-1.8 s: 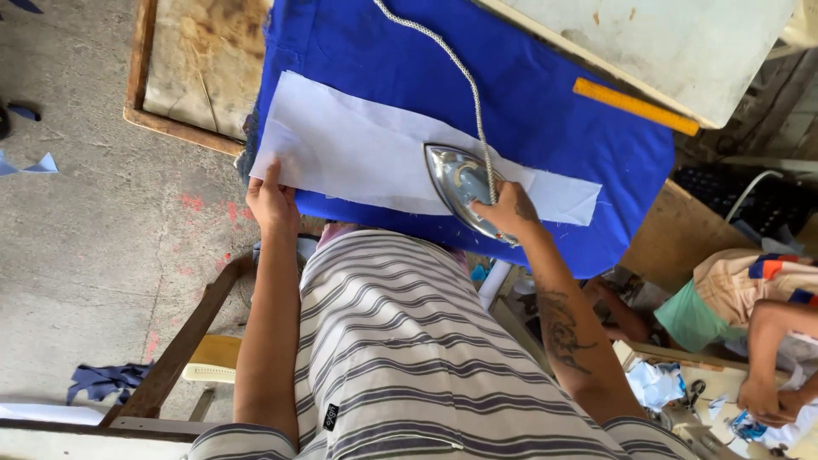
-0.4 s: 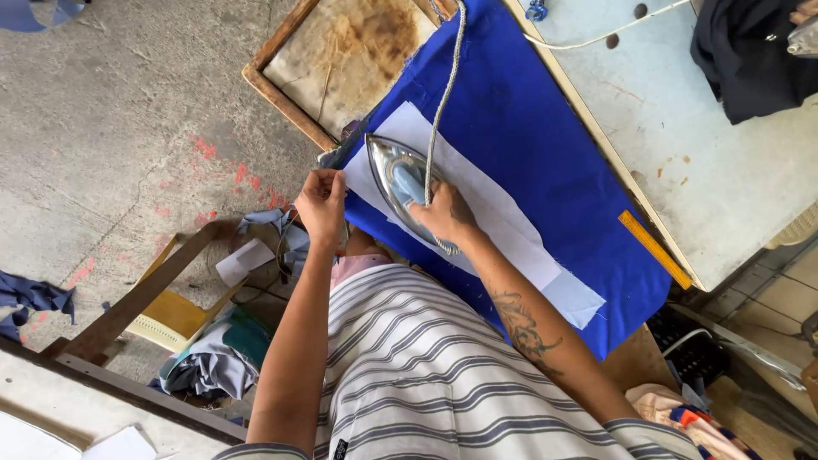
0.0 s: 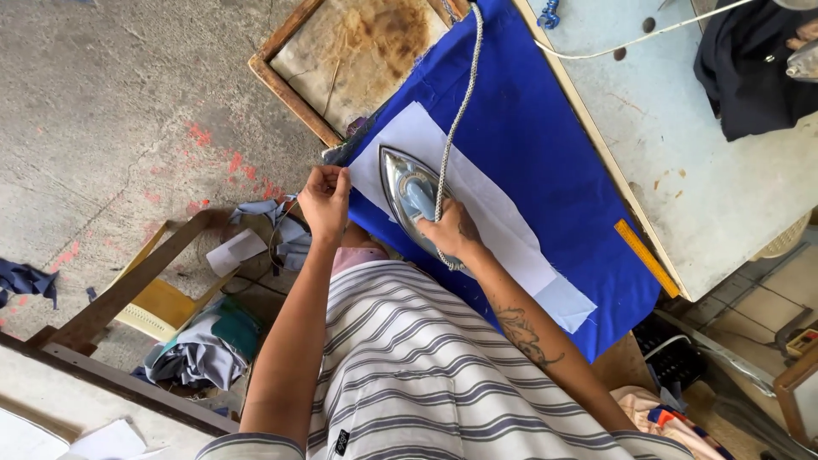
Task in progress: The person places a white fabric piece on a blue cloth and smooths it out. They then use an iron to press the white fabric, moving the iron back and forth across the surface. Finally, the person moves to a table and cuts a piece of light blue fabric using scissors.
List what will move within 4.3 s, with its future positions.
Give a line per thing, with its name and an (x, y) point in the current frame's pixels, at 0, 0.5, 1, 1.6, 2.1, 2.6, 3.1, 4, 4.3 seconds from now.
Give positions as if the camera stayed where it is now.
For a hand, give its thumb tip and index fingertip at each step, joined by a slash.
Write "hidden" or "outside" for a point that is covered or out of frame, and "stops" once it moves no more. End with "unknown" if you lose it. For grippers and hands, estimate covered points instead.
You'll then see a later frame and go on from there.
steel and blue clothes iron: (414, 197) (415, 153) (440, 183) (498, 248) (552, 294) (615, 295) (535, 353) (383, 24) (381, 37)
left hand: (343, 169)/(342, 173) (342, 172)/(342, 174) (344, 171)/(343, 174) (342, 167)/(341, 170) (352, 184)/(353, 189) (417, 299)/(421, 296) (517, 311)/(531, 311) (218, 229)/(218, 212) (245, 284)/(252, 276)
right hand: (414, 223)/(428, 227) (414, 173)/(419, 178) (439, 208)/(445, 220) (497, 267)/(501, 279) (554, 309)/(553, 315) (616, 293)/(612, 309) (562, 325)/(545, 358) (428, 0)/(407, 11) (415, 12)/(408, 13)

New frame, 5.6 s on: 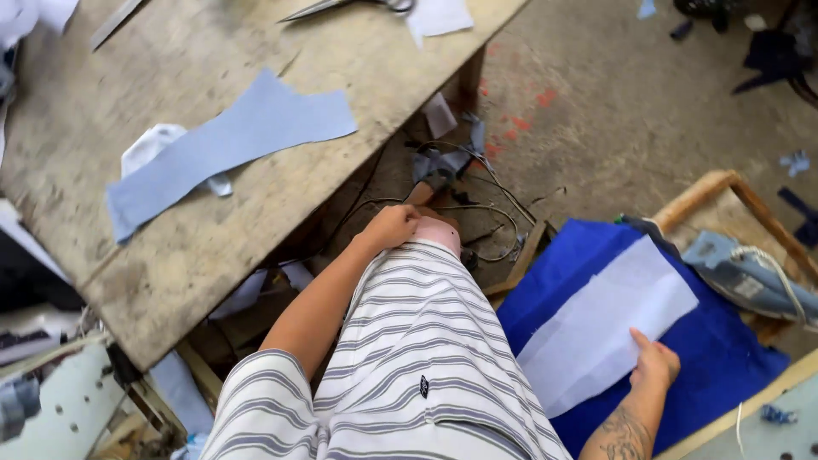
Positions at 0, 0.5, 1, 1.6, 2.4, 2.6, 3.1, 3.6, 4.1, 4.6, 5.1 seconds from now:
white fabric piece with light blue layer: (603, 326) (567, 255) (460, 49) (243, 151) (298, 125) (287, 124) (218, 172) (202, 182) (241, 176) (284, 175) (291, 177)
light blue shaped fabric piece: (230, 143) (217, 150) (160, 29) (143, 49) stops
crumpled pale cloth: (153, 146) (125, 151) (78, 34) (82, 35) (82, 35) (82, 35) hidden hidden hidden hidden hidden
black-handled tailor scissors: (348, 5) (348, 5) (348, 5) (348, 5) (348, 5) (348, 5) (348, 5) (348, 5) outside outside (434, 97)
left hand: (410, 221)/(415, 224) (234, 186)/(189, 159) (170, 52)/(125, 27) (142, 200)/(154, 189) (296, 70)/(281, 64) (258, 54)/(253, 57) (120, 170)/(109, 172) (78, 220)/(43, 219) (290, 162)/(240, 155) (324, 151)/(247, 163) (332, 153)/(252, 165)

